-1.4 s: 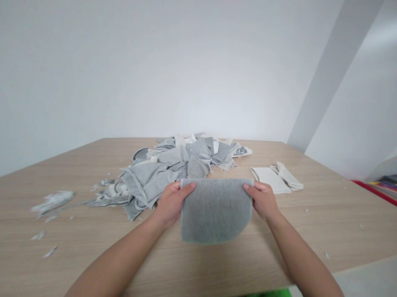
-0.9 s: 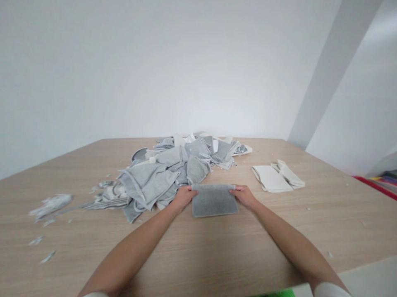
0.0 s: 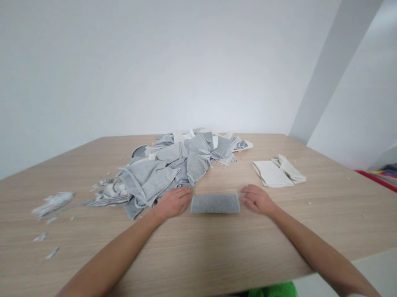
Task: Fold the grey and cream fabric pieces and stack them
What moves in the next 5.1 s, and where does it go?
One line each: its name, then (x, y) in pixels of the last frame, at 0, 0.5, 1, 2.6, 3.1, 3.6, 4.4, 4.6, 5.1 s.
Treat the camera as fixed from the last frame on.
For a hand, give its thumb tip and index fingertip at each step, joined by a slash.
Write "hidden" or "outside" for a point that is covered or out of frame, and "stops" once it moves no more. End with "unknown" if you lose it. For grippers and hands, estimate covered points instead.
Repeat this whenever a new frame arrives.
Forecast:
small grey fabric piece: (215, 204) (215, 204) (222, 209) (268, 169) (257, 156) (269, 169) (263, 173) stops
large grey fabric piece: (197, 167) (197, 167) (197, 167) (197, 167) (197, 167) (197, 167) (192, 164) (190, 163) (190, 178)
left hand: (188, 201)/(196, 197) (213, 213)/(215, 199) (208, 206)/(208, 196) (206, 205)/(206, 198) (206, 205)/(206, 197) (206, 205)/(206, 198) (205, 207)/(205, 198) (204, 207)/(204, 197) (207, 179)/(185, 160)
right hand: (244, 203)/(241, 200) (218, 208)/(217, 196) (226, 200)/(229, 203) (274, 166)/(275, 167) (265, 154)/(264, 157) (277, 170)/(283, 171) unknown

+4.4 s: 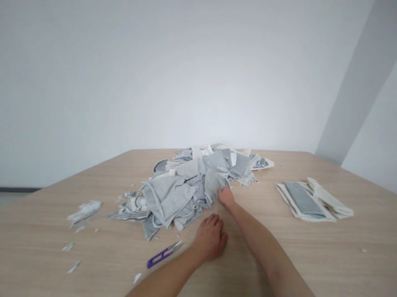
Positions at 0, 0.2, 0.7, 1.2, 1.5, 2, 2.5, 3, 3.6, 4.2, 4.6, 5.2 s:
large grey fabric piece: (214, 184) (213, 184) (230, 209) (218, 235) (227, 237) (245, 243) (242, 253) (246, 228) (248, 214) (254, 207) (250, 213) (236, 219)
left hand: (225, 235)/(225, 224) (224, 235)/(224, 223) (233, 207)/(211, 183) (210, 189)/(213, 191) (214, 197)/(217, 198) (220, 204)/(222, 203) (227, 208)/(229, 205) (214, 202)/(222, 202) (207, 192)/(203, 196) (185, 189)/(183, 192) (179, 187)/(176, 191) (174, 185)/(169, 192)

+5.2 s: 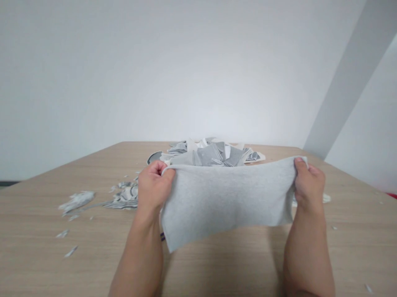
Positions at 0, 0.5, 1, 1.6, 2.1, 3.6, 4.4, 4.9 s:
large grey fabric piece: (230, 196) (233, 191) (233, 195) (228, 203) (227, 190) (228, 192) (226, 200) (225, 206)
left hand: (171, 171)/(167, 177) (170, 172)/(169, 168) (173, 170)/(172, 165) (172, 167)/(171, 162) (165, 162)/(163, 158) (164, 163)/(163, 155) (163, 169)/(166, 163) (163, 168)/(163, 163)
right hand: (296, 160)/(294, 169) (308, 161)/(309, 170) (307, 159)/(308, 171) (289, 161)/(288, 162) (303, 165)/(304, 170) (298, 164)/(297, 164) (297, 168)/(292, 166) (293, 164)/(296, 170)

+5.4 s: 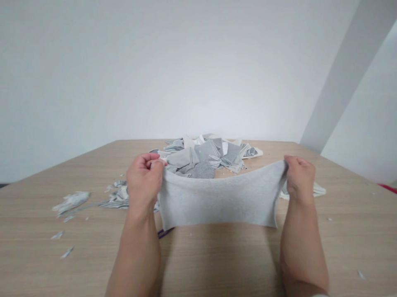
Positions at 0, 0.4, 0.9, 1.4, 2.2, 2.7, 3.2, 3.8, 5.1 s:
large grey fabric piece: (221, 200) (227, 204) (231, 175) (227, 208) (226, 227) (231, 217) (237, 203) (228, 185) (231, 190)
left hand: (162, 162)/(160, 156) (180, 161)/(179, 156) (185, 146)/(182, 140) (213, 169)/(213, 163) (228, 191)/(230, 183) (222, 210)/(230, 199) (199, 215)/(205, 211) (190, 167)/(189, 170) (198, 148)/(194, 155)
right hand: (285, 156)/(286, 163) (278, 155)/(276, 162) (291, 141)/(282, 142) (266, 167)/(263, 171) (223, 205)/(218, 205) (234, 180)/(237, 189) (254, 163)/(256, 174) (273, 147)/(266, 151) (272, 128)/(274, 141)

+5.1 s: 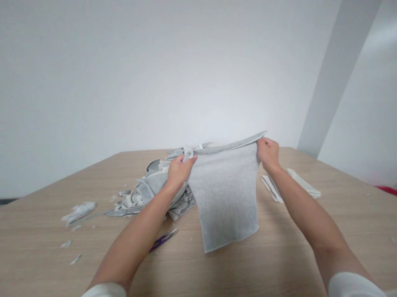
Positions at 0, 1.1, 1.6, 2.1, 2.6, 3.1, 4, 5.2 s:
large grey fabric piece: (226, 193) (225, 192) (230, 169) (231, 228) (227, 248) (225, 247) (225, 257) (222, 268)
left hand: (197, 157)/(193, 163) (199, 160)/(200, 165) (190, 160)/(194, 158) (188, 252)/(190, 257) outside/(197, 289) outside/(202, 261) (197, 246)/(191, 250) (185, 253)/(185, 238)
right hand: (260, 137)/(262, 148) (246, 148)/(249, 154) (262, 138)/(259, 143) (284, 246)/(274, 241) outside outside/(242, 262) (248, 248)/(260, 250) (254, 252)/(254, 248)

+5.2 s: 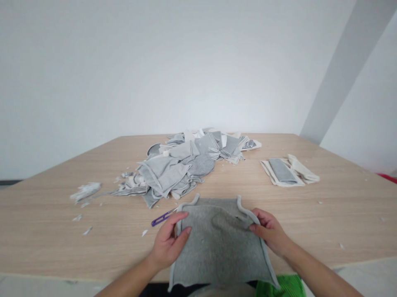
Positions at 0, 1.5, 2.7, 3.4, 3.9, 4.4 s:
large grey fabric piece: (220, 241) (228, 236) (229, 240) (232, 245) (232, 245) (226, 236)
left hand: (185, 228)/(185, 215) (179, 233)/(190, 222) (177, 249)/(192, 243) (181, 264)/(188, 270) (176, 263)/(186, 270) unknown
right hand: (250, 228)/(251, 225) (266, 213)/(266, 199) (273, 209)/(272, 204) (273, 207)/(272, 203) (272, 206)/(271, 203) (272, 203)/(271, 200)

